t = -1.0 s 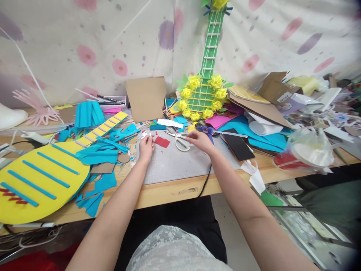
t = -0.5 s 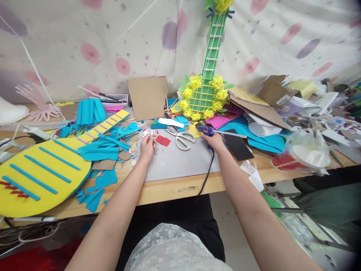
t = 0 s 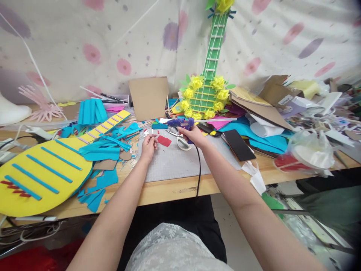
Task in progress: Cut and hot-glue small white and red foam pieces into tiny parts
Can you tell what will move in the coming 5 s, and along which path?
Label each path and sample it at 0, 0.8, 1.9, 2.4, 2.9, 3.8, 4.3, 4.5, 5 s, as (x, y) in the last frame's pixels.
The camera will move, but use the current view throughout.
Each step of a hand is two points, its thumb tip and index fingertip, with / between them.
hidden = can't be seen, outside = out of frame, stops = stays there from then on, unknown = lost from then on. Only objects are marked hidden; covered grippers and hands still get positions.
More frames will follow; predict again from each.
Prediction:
blue hot glue gun: (183, 124) (172, 129) (170, 128) (170, 125) (172, 124) (171, 125) (171, 126) (170, 127) (177, 126)
right hand: (178, 127)/(181, 133) (166, 134)/(172, 138) (165, 132)/(170, 135) (165, 131)/(171, 133) (167, 129)/(175, 134) (167, 130)/(173, 133) (167, 132)/(171, 134) (166, 133)/(171, 134) (172, 131)/(177, 133)

